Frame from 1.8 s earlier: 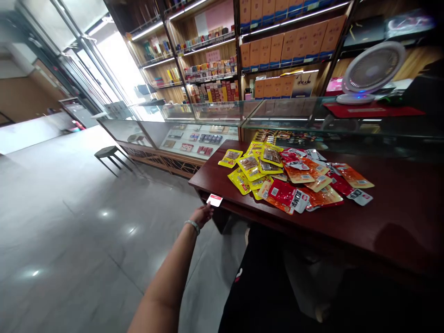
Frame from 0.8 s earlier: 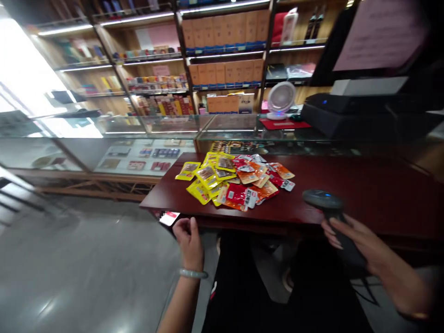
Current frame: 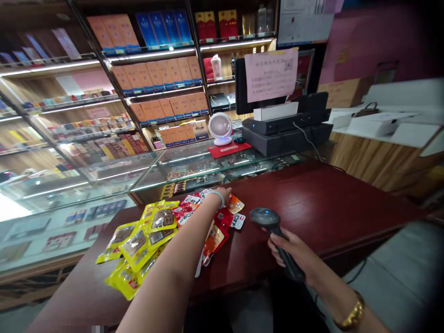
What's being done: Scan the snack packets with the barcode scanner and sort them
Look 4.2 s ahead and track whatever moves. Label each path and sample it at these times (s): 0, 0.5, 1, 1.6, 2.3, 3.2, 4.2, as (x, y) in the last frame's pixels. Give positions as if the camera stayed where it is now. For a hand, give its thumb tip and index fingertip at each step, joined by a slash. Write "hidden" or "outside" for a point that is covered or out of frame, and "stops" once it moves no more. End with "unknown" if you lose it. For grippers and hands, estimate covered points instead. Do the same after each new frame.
black handheld barcode scanner: (275, 235) (290, 224) (296, 227) (286, 236) (284, 239) (282, 234) (278, 238)
orange snack packet: (234, 203) (258, 194) (286, 205) stops
red and white snack packet: (232, 220) (232, 220) (232, 220) (253, 200) (285, 192) stops
red and white snack packet: hidden hidden hidden hidden hidden (250, 196) (273, 202)
left hand: (234, 206)/(233, 194) (252, 204)/(247, 193) (261, 202)/(258, 193) (252, 199)/(248, 200) (247, 199)/(245, 192) (250, 188)/(246, 189) (242, 205)/(239, 203)
right hand: (271, 235)/(267, 234) (285, 223)/(279, 223) (290, 227)/(284, 225) (282, 238)/(281, 241) (280, 237)/(275, 238) (278, 234)/(273, 234) (274, 240)/(270, 239)

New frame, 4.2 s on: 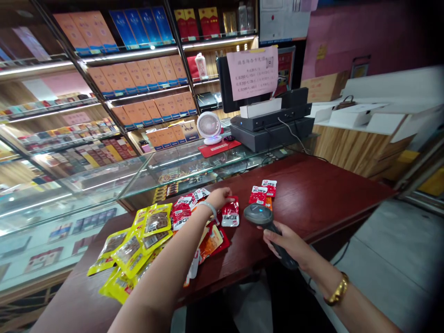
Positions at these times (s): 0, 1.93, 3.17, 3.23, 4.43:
red and white snack packet: (230, 212) (290, 197) stops
red and white snack packet: hidden (247, 191) (281, 189) stops
orange snack packet: hidden hidden (209, 213) (213, 210) (261, 193)
left hand: (234, 202)/(231, 200) (246, 188)/(243, 191) (206, 207)/(204, 204) (207, 204)/(204, 203) (214, 221)/(209, 209)
right hand: (263, 230)/(261, 231) (267, 222)/(262, 221) (259, 232)/(258, 232) stops

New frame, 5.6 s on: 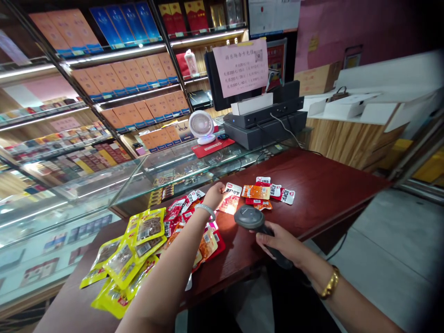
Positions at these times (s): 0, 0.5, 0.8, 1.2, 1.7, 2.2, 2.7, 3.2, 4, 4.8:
red and white snack packet: (230, 198) (268, 180) stops
red and white snack packet: hidden (215, 204) (219, 193) (232, 193) (246, 181) stops
magenta snack packet: hidden hidden hidden hidden (209, 215) (207, 212) (219, 199) (233, 193) (233, 204) (233, 204)
red and white snack packet: hidden hidden hidden hidden hidden hidden hidden hidden (199, 211) (248, 185)
left hand: (229, 193)/(221, 193) (221, 201)/(218, 194) (220, 198)/(216, 196) (233, 191)/(230, 193) (216, 203)/(216, 199) (209, 217)/(208, 207) (217, 186)/(213, 188) (226, 183)/(223, 185) (204, 215)/(202, 213) (237, 184)/(237, 184)
right hand: (256, 236)/(254, 234) (257, 231)/(255, 230) (256, 231)/(255, 231) (253, 230)/(251, 229) (253, 232)/(253, 231) (247, 236)/(248, 236) (248, 233)/(250, 233) (253, 228)/(252, 228) stops

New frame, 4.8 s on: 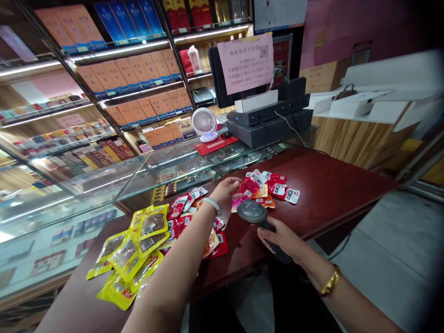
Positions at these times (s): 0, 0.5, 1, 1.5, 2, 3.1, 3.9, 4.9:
black handheld barcode scanner: (260, 225) (258, 228) (257, 230) (259, 227) (258, 230) (259, 227) (257, 231) (242, 214)
red and white snack packet: (251, 183) (273, 179) stops
magenta snack packet: hidden (215, 221) (224, 200) (241, 190) (244, 188) (244, 188) (244, 188) hidden
orange snack packet: (211, 241) (211, 241) (211, 241) (211, 241) (207, 239) (255, 191) stops
red and white snack packet: (219, 245) (219, 245) (219, 245) (219, 245) (219, 245) (219, 245) (221, 219) (240, 194)
left hand: (241, 182)/(240, 182) (213, 224)/(213, 217) (223, 187)/(220, 189) (233, 177)/(230, 178) (208, 234)/(209, 226) (236, 203)/(233, 199) (223, 211)/(220, 205) (199, 196)/(198, 190)
right hand: (256, 229)/(257, 229) (254, 233)/(256, 233) (254, 236)/(257, 235) (255, 231)/(257, 232) (253, 237)/(256, 236) (255, 231)/(256, 231) (253, 237)/(254, 236) (237, 216)/(242, 219)

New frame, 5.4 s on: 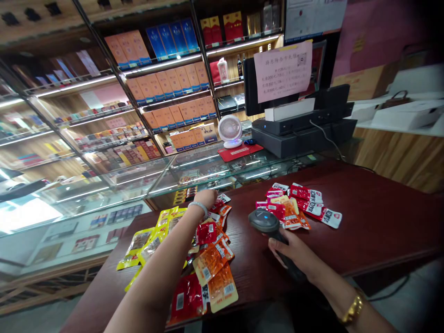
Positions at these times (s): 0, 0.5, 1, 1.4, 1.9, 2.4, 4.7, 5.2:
black handheld barcode scanner: (273, 235) (278, 238) (293, 240) (298, 238) (297, 238) (284, 236) (267, 237) (268, 240)
red and white snack packet: (214, 196) (236, 197) (250, 202) (248, 206) (257, 214) (267, 198) stops
red and white snack packet: hidden hidden hidden hidden hidden hidden (200, 205) (200, 196)
left hand: (218, 194)/(215, 199) (232, 187)/(229, 193) (245, 197)/(243, 198) (246, 204)/(244, 209) (248, 217)/(246, 218) (259, 206)/(261, 201) (203, 208)/(198, 202) (202, 197)/(198, 198)
right hand: (268, 238)/(268, 238) (274, 243)/(275, 243) (288, 243)/(286, 242) (293, 242)/(293, 244) (292, 240)/(291, 242) (280, 237)/(279, 238) (263, 241)/(263, 241) (264, 245)/(263, 243)

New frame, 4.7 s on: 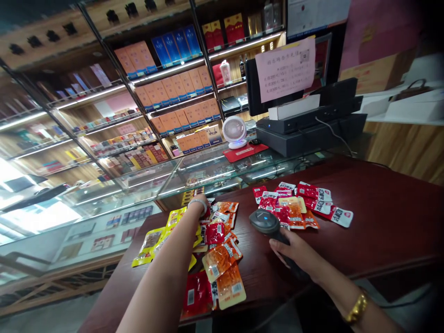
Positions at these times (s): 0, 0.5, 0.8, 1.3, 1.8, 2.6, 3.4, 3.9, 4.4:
black handheld barcode scanner: (273, 236) (275, 238) (270, 238) (279, 237) (279, 238) (279, 237) (280, 242) (283, 242) (286, 241)
red and white snack packet: (207, 205) (207, 197) (228, 196) (270, 198) (270, 198) hidden hidden hidden hidden
orange snack packet: (227, 207) (227, 207) (227, 207) (229, 204) (231, 200) (273, 199) (289, 198) stops
red and white snack packet: hidden hidden hidden hidden hidden hidden (234, 208) (240, 203) (263, 198)
left hand: (210, 208)/(205, 202) (208, 198)/(205, 198) (229, 195)/(224, 199) (255, 193)/(252, 192) (229, 207)/(226, 201) (262, 194)/(261, 190) (236, 209)/(237, 204) (237, 186)/(235, 189) (253, 184)/(252, 186)
right hand: (270, 239)/(270, 240) (270, 243)/(269, 242) (267, 242)/(270, 243) (274, 241)/(274, 239) (275, 242)/(274, 241) (274, 240)/(276, 241) (276, 246)/(276, 246) (278, 246)/(277, 246) (281, 243)/(280, 243)

